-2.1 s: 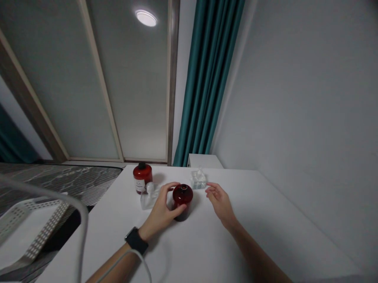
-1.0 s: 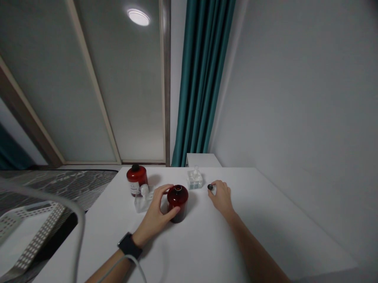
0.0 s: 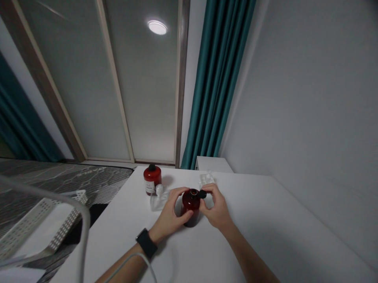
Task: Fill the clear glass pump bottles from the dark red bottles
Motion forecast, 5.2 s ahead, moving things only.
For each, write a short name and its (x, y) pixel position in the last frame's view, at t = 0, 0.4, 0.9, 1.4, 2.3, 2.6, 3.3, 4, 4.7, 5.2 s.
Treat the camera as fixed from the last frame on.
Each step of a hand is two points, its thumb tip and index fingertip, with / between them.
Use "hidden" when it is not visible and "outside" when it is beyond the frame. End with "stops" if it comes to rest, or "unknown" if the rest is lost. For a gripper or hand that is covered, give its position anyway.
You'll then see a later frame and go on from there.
dark red bottle: (191, 208) (193, 212) (193, 213) (194, 212) (194, 212) (194, 212) stops
small black bottle cap: (202, 194) (203, 195) (197, 196) (197, 196) stops
left hand: (190, 210)/(189, 191) (192, 216)/(192, 194) (192, 216)/(192, 198) (192, 216)/(193, 199) (192, 216)/(193, 198) (192, 216)/(193, 197) (192, 216)/(193, 197) (193, 216)/(193, 197) (192, 215)/(192, 198) (187, 203)/(190, 199)
right hand: (203, 200)/(202, 192) (204, 200)/(200, 190) (201, 199)/(195, 194) (199, 201)/(199, 188) (197, 203)/(199, 199) (197, 204)/(199, 196) (197, 204)/(199, 189) (198, 204)/(199, 188) (199, 209)/(200, 188) (195, 218)/(196, 189)

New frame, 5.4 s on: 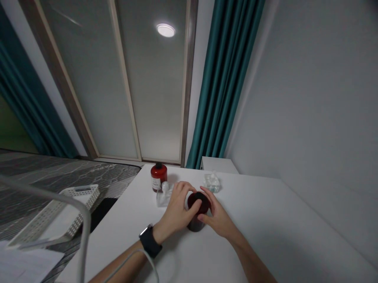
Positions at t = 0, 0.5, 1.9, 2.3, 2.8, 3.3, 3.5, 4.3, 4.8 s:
left hand: (197, 201)/(197, 195) (199, 200)/(197, 197) (201, 200)/(197, 198) (185, 203)/(190, 203) (189, 213)/(195, 195) (189, 211)/(195, 193) (189, 210)/(194, 193) (181, 205)/(190, 199) (180, 206)/(189, 200)
right hand: (196, 217)/(200, 187) (196, 219)/(200, 186) (197, 219)/(201, 186) (200, 215)/(201, 190) (200, 212)/(200, 191) (201, 208)/(204, 188) (200, 210)/(203, 187) (197, 194)/(194, 189) (198, 191)/(196, 178)

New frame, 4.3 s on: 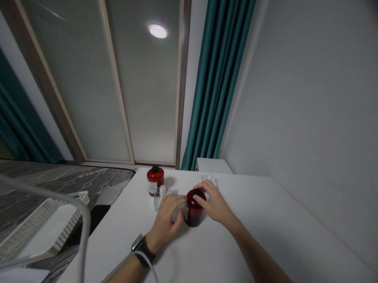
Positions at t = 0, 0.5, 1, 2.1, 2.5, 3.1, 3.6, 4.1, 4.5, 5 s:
dark red bottle: (196, 208) (195, 207) (195, 207) (194, 207) (194, 207) (193, 208) (186, 210) (172, 214) (168, 211) (164, 208)
small black bottle cap: (198, 193) (199, 192) (198, 192) (198, 192) (199, 193) (199, 193) (189, 194) (173, 199) (169, 197) (165, 194)
clear glass pump bottle: (161, 198) (161, 198) (161, 198) (161, 199) (166, 200) (176, 194) (176, 190) (176, 190) (176, 190) (180, 190)
left hand: (181, 209)/(189, 202) (179, 209)/(188, 202) (181, 212)/(190, 202) (161, 196)/(168, 191) (154, 198)/(156, 189) (165, 206)/(169, 194) (171, 213)/(171, 196) (173, 219)/(171, 195) (166, 218)/(168, 193) (163, 213)/(164, 190)
right hand: (196, 197)/(193, 191) (197, 194)/(194, 180) (199, 197)/(194, 191) (200, 194)/(195, 188) (199, 195)/(196, 189) (200, 195)/(197, 189) (188, 198)/(186, 187) (172, 202)/(171, 191) (191, 191)/(186, 186) (179, 197)/(182, 175)

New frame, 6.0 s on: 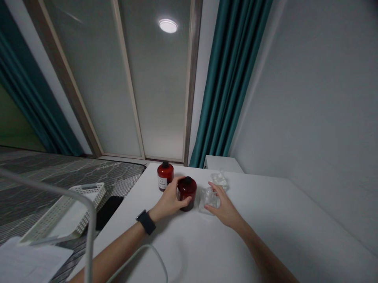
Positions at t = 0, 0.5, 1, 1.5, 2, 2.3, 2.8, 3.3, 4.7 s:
dark red bottle: (187, 193) (187, 192) (186, 192) (180, 178) (174, 169) (174, 169) (158, 163) (152, 160) (152, 160)
dark red bottle: (165, 176) (165, 176) (165, 177) (156, 178) (160, 184) (166, 188) (163, 193) (164, 195) (165, 192)
small black bottle cap: (188, 180) (189, 179) (189, 178) (183, 166) (175, 158) (176, 158) (158, 152) (151, 149) (151, 148)
small black bottle cap: (165, 164) (165, 164) (166, 165) (156, 167) (161, 175) (166, 179) (164, 184) (165, 185) (166, 182)
left hand: (189, 197)/(186, 179) (175, 181)/(174, 169) (170, 176)/(163, 164) (160, 178)/(153, 165) (162, 188)/(161, 172) (167, 193)/(167, 175) (164, 201)/(163, 179) (165, 204)/(164, 179) (169, 198)/(164, 178)
right hand: (206, 205)/(207, 184) (208, 184)/(202, 180) (184, 182)/(186, 180) (182, 170)/(179, 169) (176, 163)/(171, 160) (178, 167)/(173, 161) (161, 160)/(157, 155) (155, 156)/(151, 152) (171, 186)/(162, 179)

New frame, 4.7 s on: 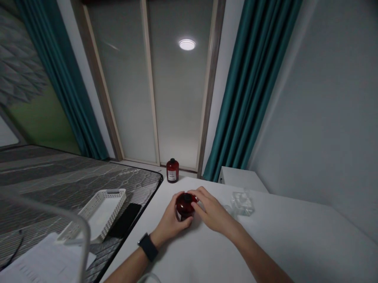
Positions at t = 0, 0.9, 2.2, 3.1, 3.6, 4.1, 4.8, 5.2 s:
dark red bottle: (185, 208) (181, 206) (196, 211) (192, 209) (194, 209) (204, 221) (208, 226) (208, 227)
small black bottle cap: (188, 198) (187, 200) (196, 197) (192, 194) (196, 198) (212, 220) (218, 226) (218, 226)
clear glass pump bottle: (228, 211) (228, 211) (226, 219) (210, 190) stops
left hand: (190, 216)/(185, 193) (186, 214)/(182, 193) (201, 215)/(196, 193) (195, 212)/(191, 190) (198, 218)/(193, 191) (204, 233)/(207, 206) (211, 238)/(211, 209) (210, 238)/(213, 211)
right hand: (193, 203)/(185, 195) (183, 202)/(182, 203) (226, 224)/(226, 202) (208, 193)/(211, 179) (216, 194)/(214, 181) (214, 225)/(211, 214) (218, 230)/(212, 219) (215, 230)/(215, 213)

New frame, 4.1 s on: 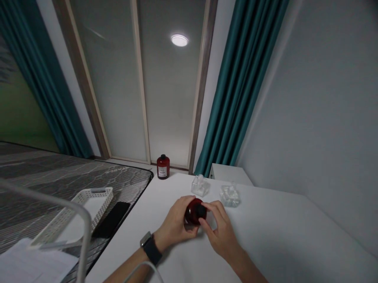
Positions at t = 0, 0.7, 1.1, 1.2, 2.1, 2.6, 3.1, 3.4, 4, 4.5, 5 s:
dark red bottle: (193, 214) (197, 218) (197, 219) (199, 219) (199, 221) (198, 220) (199, 220) (196, 216) (199, 219) (197, 212) (196, 210)
small black bottle cap: (201, 211) (206, 217) (206, 217) (207, 218) (207, 219) (207, 219) (209, 221) (213, 213) (214, 208) (212, 211) (210, 210)
left hand: (193, 225)/(197, 199) (200, 229)/(200, 202) (199, 229)/(202, 204) (200, 230)/(203, 204) (199, 231)/(203, 206) (201, 231)/(203, 205) (201, 232)/(203, 205) (200, 228)/(197, 198) (198, 223)/(199, 199) (186, 210)/(195, 196) (192, 212)/(195, 194)
right hand: (202, 217)/(200, 206) (207, 220)/(201, 211) (204, 221)/(203, 205) (205, 220)/(205, 204) (205, 225)/(204, 209) (209, 223)/(203, 213) (208, 223)/(202, 214) (212, 216)/(209, 209) (212, 210)/(210, 207) (209, 213)/(207, 211) (210, 211)/(210, 214)

